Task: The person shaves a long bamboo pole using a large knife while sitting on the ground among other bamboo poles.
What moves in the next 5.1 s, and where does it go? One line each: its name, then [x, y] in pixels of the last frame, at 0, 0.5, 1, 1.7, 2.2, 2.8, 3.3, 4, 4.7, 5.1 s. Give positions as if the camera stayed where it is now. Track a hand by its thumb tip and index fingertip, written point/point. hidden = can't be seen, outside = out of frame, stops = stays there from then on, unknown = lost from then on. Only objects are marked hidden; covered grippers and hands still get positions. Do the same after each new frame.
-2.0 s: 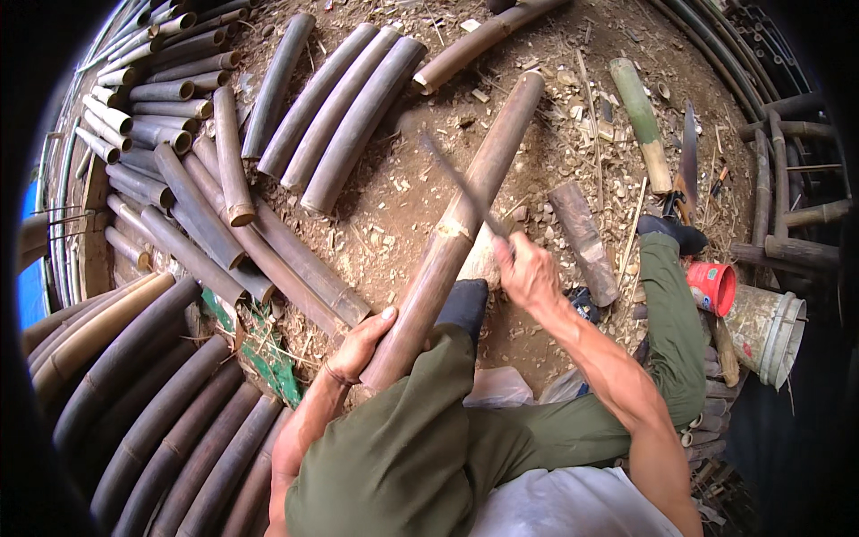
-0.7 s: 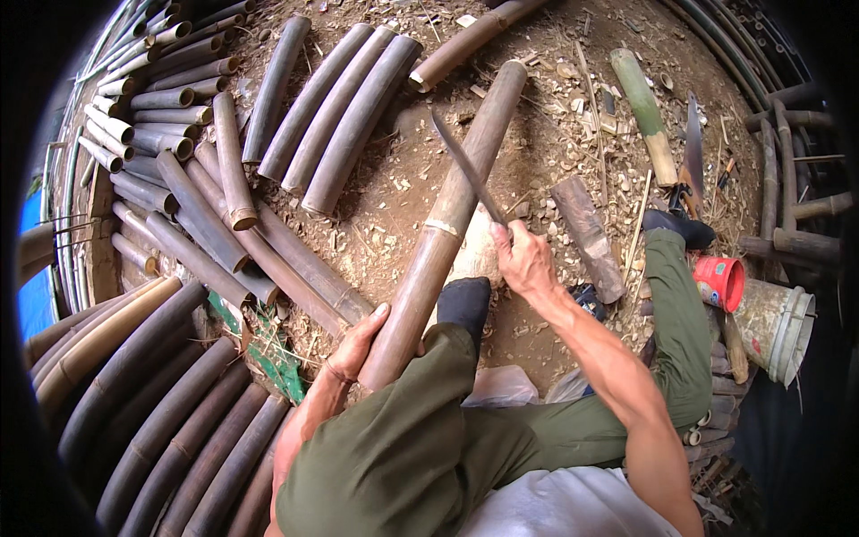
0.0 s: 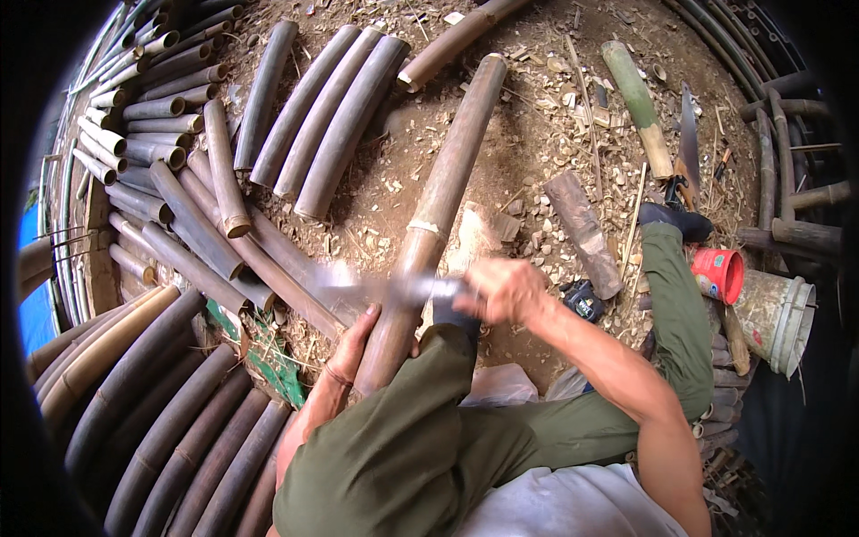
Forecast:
large machete knife: [399, 287] [391, 299] [392, 295] [412, 218] [433, 178] [388, 270] [438, 158] [551, 146] [518, 208] [488, 228]
brown bamboo pole with pale node: [431, 224] [425, 224] [421, 224] [420, 221] [419, 219] [418, 217] [421, 212] [415, 210] [296, 189] [323, 239]
left hand: [374, 303]/[419, 317] [370, 301]/[417, 318] [361, 300]/[412, 316] [358, 300]/[412, 318] [353, 300]/[410, 315] [356, 301]/[413, 317] [362, 297]/[420, 318] [353, 335]/[331, 304] [261, 134]/[265, 121] [242, 224]/[247, 189]
right hand: [464, 287]/[484, 275] [460, 279]/[483, 269] [461, 276]/[485, 267] [471, 247]/[493, 252] [467, 235]/[490, 248] [445, 278]/[474, 269] [465, 223]/[494, 229] [539, 205]/[549, 210] [531, 280]/[539, 272] [511, 284]/[521, 273]

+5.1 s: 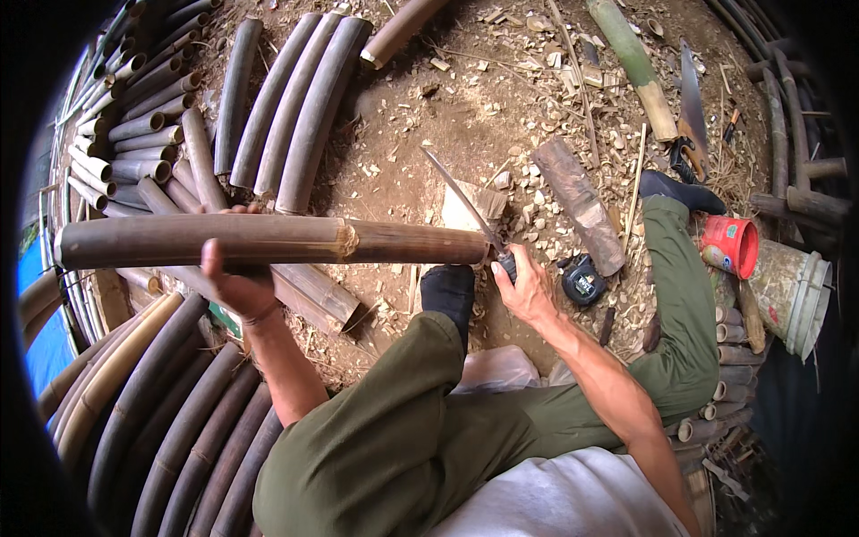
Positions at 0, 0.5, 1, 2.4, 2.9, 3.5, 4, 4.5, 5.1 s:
large machete knife: [468, 205] [471, 209] [473, 219] [496, 143] [489, 213] [475, 205] [473, 222] [472, 180] [550, 147]
left hand: [205, 241]/[211, 203] [181, 214]/[196, 196] [170, 256]/[162, 214] [148, 265]/[144, 229] [147, 272]/[143, 224] [147, 253]/[160, 201] [152, 228]/[164, 205] [148, 255]/[145, 206] [153, 210]/[170, 195]

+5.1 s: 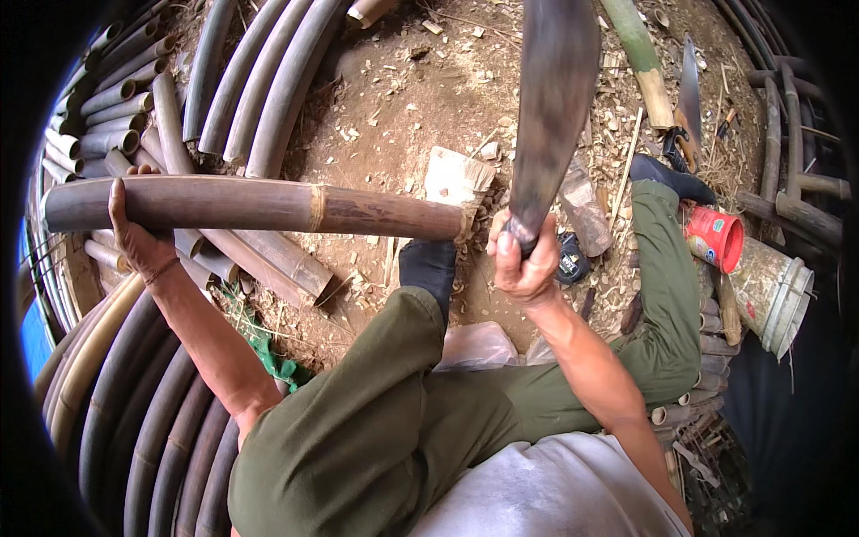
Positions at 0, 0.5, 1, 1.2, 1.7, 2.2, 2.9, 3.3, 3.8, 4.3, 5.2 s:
large machete knife: [548, 121] [455, 186] [457, 193] [453, 165] [491, 121] [446, 191] [593, 175] [558, 174] [542, 164] [543, 178] [527, 146]
brown bamboo pole with pale node: [266, 205] [264, 206] [265, 216] [260, 216] [263, 230] [261, 225] [508, 18] outside [452, 14] stops
long brown bamboo pole: [268, 246] [268, 246] [268, 246] [268, 246] [268, 246] [268, 246] [268, 246] [268, 246] [268, 246] [175, 321] [60, 410]
left hand: [113, 188]/[132, 169] [100, 215]/[103, 177] [88, 249]/[94, 178] [88, 222]/[108, 187] [84, 266]/[81, 208] [76, 285]/[64, 199] [483, 95]/[452, 51] [430, 3]/outside [320, 237]/[268, 244] [223, 291]/[245, 267] [72, 300]/[82, 266]
right hand: [490, 228]/[502, 211] [481, 235]/[490, 226] [478, 243]/[490, 237] [480, 231]/[491, 221] [484, 230]/[497, 212] [477, 237]/[488, 229] [565, 219]/[560, 224] [544, 220]/[542, 224] [532, 219]/[534, 224] [532, 228]/[534, 229] [520, 215]/[528, 207]

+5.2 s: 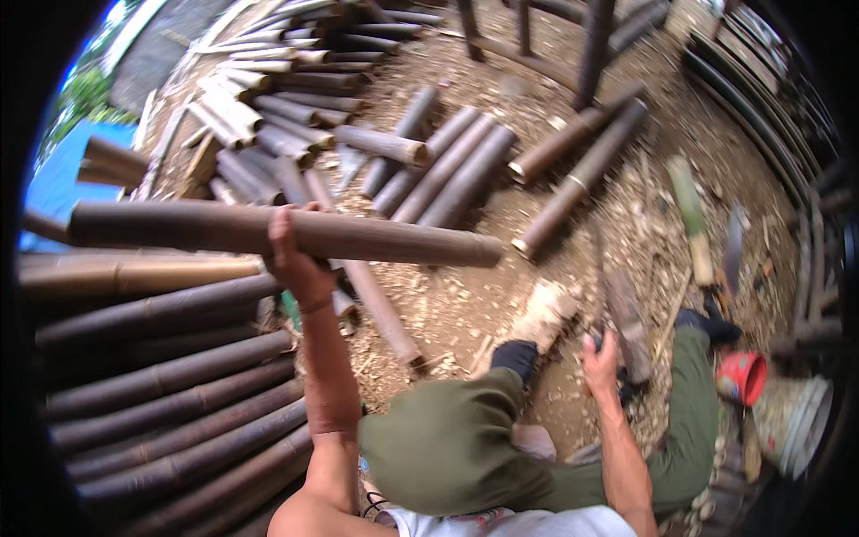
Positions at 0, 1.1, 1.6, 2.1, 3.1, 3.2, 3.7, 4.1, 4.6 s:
large machete knife: [599, 289] [547, 310] [548, 304] [594, 265] [593, 262] [562, 306] [549, 314] [547, 307] [548, 316]
long brown bamboo pole: [302, 234] [483, 254] [488, 252] [506, 255] [483, 253] [483, 254] [486, 251] [494, 253] [482, 256]
left hand: [276, 217]/[288, 208] [373, 209]/[377, 210] [369, 213]/[372, 207] [367, 231]/[366, 201] [356, 202]/[366, 197] [357, 202]/[361, 192] [357, 206]/[356, 190] [343, 228]/[349, 191] [341, 214]/[353, 189]
right hand: [585, 337]/[592, 335] [556, 352]/[565, 349] [556, 349]/[564, 346] [570, 338]/[576, 334] [572, 330]/[577, 328] [563, 344]/[569, 343] [556, 348]/[565, 349] [553, 353]/[561, 354] [555, 360]/[563, 362]

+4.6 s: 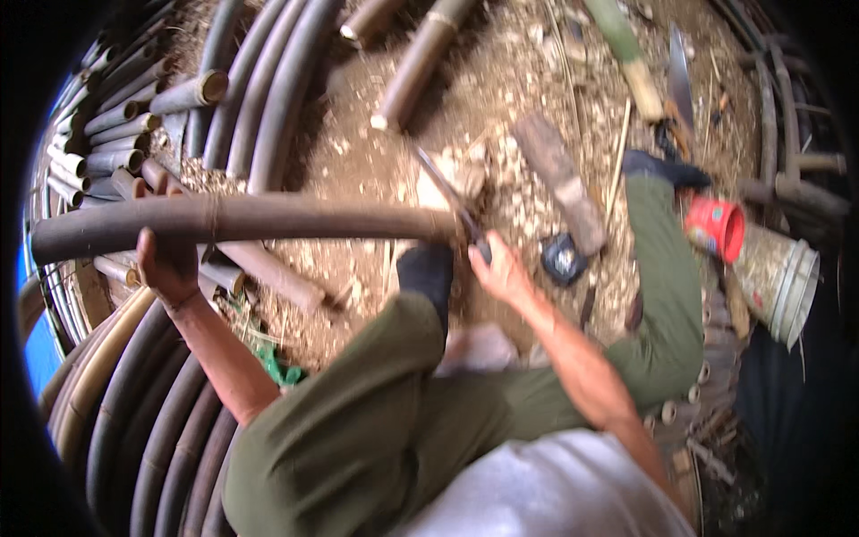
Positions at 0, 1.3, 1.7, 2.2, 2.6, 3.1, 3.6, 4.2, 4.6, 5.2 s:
large machete knife: [451, 196] [447, 193] [441, 192] [507, 152] [521, 140] [444, 190] [446, 203] [444, 155] [442, 190] [412, 214]
long brown bamboo pole: [262, 216] [254, 220] [252, 223] [252, 212] [254, 212] [254, 216] [258, 217] [254, 234] [251, 234] [292, 330]
left hand: [139, 233]/[147, 186] [123, 226]/[124, 191] [114, 257]/[116, 182] [135, 191]/[146, 174] [132, 211]/[129, 179] [127, 230]/[126, 175] [116, 214]/[120, 193] [109, 276]/[104, 222] [100, 273]/[109, 230] [175, 479]/[125, 434]
right hand: [477, 249]/[489, 246] [475, 247]/[486, 244] [467, 248]/[479, 243] [478, 239]/[488, 226] [476, 236]/[486, 221] [469, 239]/[482, 233] [471, 242]/[484, 233] [470, 238]/[480, 227] [468, 253]/[481, 241] [457, 260]/[468, 263]

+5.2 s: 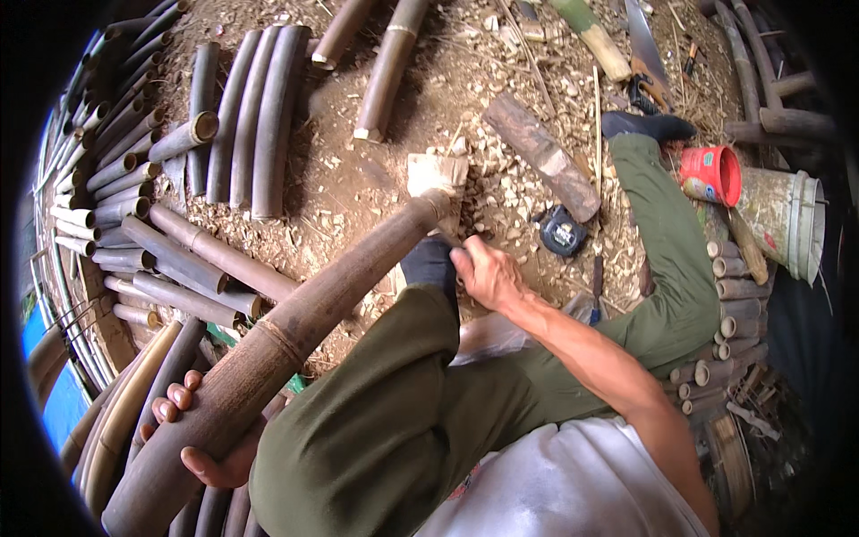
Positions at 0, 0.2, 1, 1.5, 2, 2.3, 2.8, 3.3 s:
large machete knife: [409, 208] [390, 220] [402, 208] [388, 231] [388, 215] [412, 194] [386, 231] [377, 230]
long brown bamboo pole: [302, 320] [302, 311] [302, 326] [295, 321] [285, 302] [285, 301] [286, 312] [286, 328]
left hand: [191, 464]/[146, 426] [185, 441]/[153, 405] [197, 514]/[157, 431] [193, 495]/[165, 409] [169, 470]/[155, 386] [188, 459]/[141, 378] [195, 426]/[164, 371] [199, 426]/[177, 382]
right hand: [458, 244]/[471, 248] [455, 250]/[465, 250] [458, 238]/[472, 247] [451, 256]/[469, 257] [450, 240]/[461, 242] [451, 238]/[467, 243] [448, 261]/[466, 263] [454, 248]/[472, 252]

